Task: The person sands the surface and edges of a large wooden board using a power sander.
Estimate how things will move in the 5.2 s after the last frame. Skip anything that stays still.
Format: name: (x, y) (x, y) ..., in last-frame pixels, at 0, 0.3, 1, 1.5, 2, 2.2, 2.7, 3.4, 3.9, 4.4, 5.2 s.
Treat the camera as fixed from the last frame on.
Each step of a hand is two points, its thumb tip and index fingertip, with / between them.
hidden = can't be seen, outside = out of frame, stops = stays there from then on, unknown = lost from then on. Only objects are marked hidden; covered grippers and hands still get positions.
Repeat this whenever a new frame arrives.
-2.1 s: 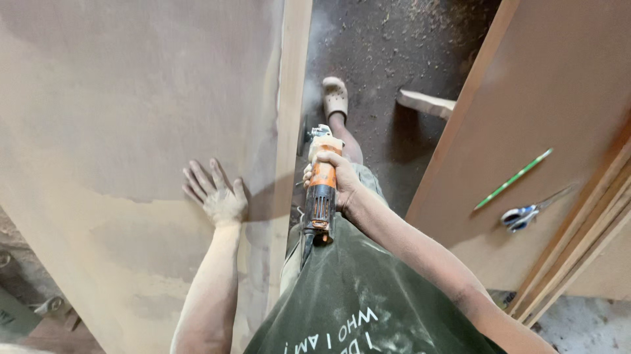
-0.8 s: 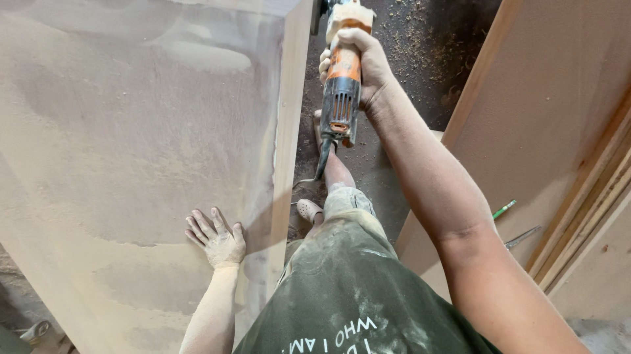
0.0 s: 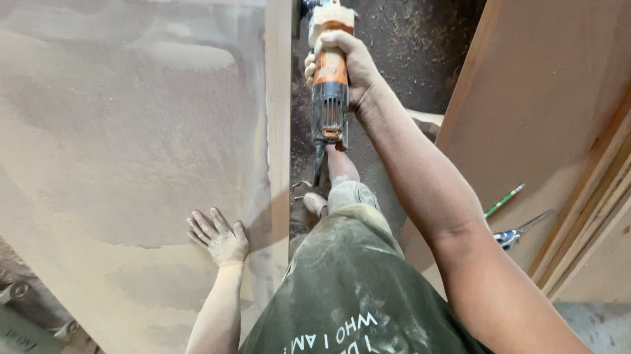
orange and black power sander: (330, 71) (323, 147) (330, 78) (326, 109) (323, 99) (323, 121) (317, 196) (318, 200) (320, 177) (323, 108) (323, 125)
right hand: (323, 43)/(315, 50) (316, 126)/(310, 126) (324, 51)/(313, 57) (317, 90)/(310, 90) (318, 79)/(311, 83) (318, 97)/(312, 104) (312, 178)/(306, 181) (312, 182)/(305, 182) (315, 160)/(308, 162) (318, 84)/(309, 89) (317, 102)/(310, 104)

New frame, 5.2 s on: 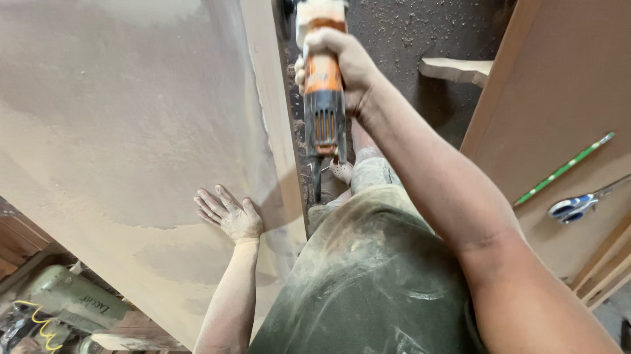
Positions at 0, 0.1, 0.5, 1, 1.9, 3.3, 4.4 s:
orange and black power sander: (322, 74) (323, 95) (324, 189) (327, 232) (325, 130) (327, 177) (330, 263)
right hand: (309, 42)/(304, 48) (311, 72)/(306, 72) (316, 172)/(311, 172) (320, 224)/(315, 220) (316, 111)/(311, 116) (318, 161)/(312, 163) (324, 253)/(320, 248)

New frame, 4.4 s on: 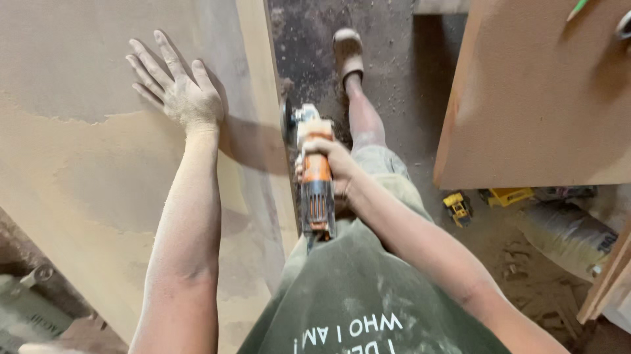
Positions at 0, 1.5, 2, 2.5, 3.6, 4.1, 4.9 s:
orange and black power sander: (315, 167) (309, 63) (321, 212) (316, 162) (317, 187) (324, 259) (317, 141)
right hand: (307, 147)/(302, 148) (297, 29)/(294, 41) (311, 195)/(306, 196) (309, 141)/(305, 147) (307, 174)/(304, 172) (318, 247)/(313, 247) (306, 125)/(302, 125)

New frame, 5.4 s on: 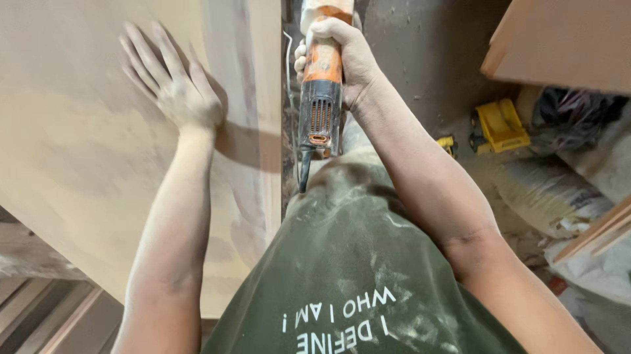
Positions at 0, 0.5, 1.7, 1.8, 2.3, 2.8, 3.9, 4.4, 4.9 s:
orange and black power sander: (323, 65) (309, 200) (316, 141) (318, 122) (313, 172) (305, 245) (312, 173) (304, 232) (300, 277)
left hand: (191, 63)/(152, 24) (187, 116)/(169, 96) (198, 133)/(161, 113) stops
right hand: (316, 29)/(307, 37) (305, 190)/(298, 186) (308, 117)/(303, 121) (308, 100)/(302, 103) (305, 155)/(299, 157) (300, 234)/(295, 234) (306, 160)/(300, 160) (299, 222)/(296, 223) (296, 269)/(291, 268)

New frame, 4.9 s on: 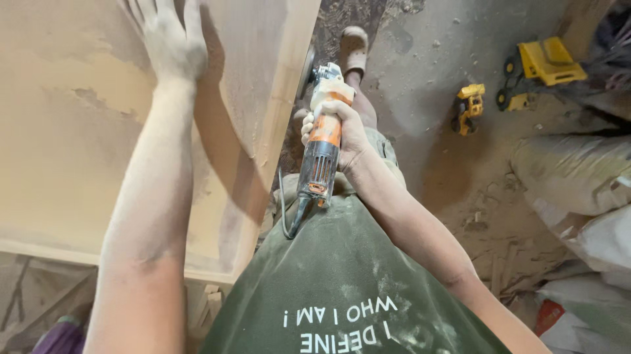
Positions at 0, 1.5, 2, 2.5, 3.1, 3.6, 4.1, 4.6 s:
orange and black power sander: (325, 131) (309, 166) (338, 225) (392, 219) (333, 237) (315, 223) (344, 135) (324, 197)
right hand: (325, 103)/(310, 111) (312, 144)/(307, 145) (343, 213)/(336, 209) (394, 209)/(389, 202) (336, 223)/(327, 220) (315, 209)/(309, 208) (344, 113)/(337, 111) (322, 181)/(318, 181)

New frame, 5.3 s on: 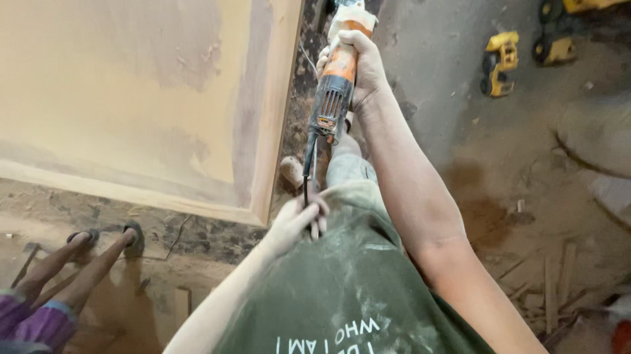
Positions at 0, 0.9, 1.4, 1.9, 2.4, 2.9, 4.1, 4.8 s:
orange and black power sander: (341, 64) (311, 145) (291, 231) (286, 260) (296, 206) (316, 117) (330, 171) (309, 222)
left hand: (318, 208)/(324, 213) (284, 214)/(306, 214) (280, 251)/(295, 253) (290, 283)/(293, 285) (297, 229)/(302, 233) (317, 139)/(322, 148) (377, 198)/(352, 180) (356, 209)/(333, 208)
right hand: (344, 34)/(336, 45) (310, 122)/(303, 128) (294, 210)/(288, 212) (285, 241)/(279, 242) (296, 184)/(290, 188) (315, 90)/(308, 97) (328, 195)/(312, 176) (317, 244)/(309, 229)

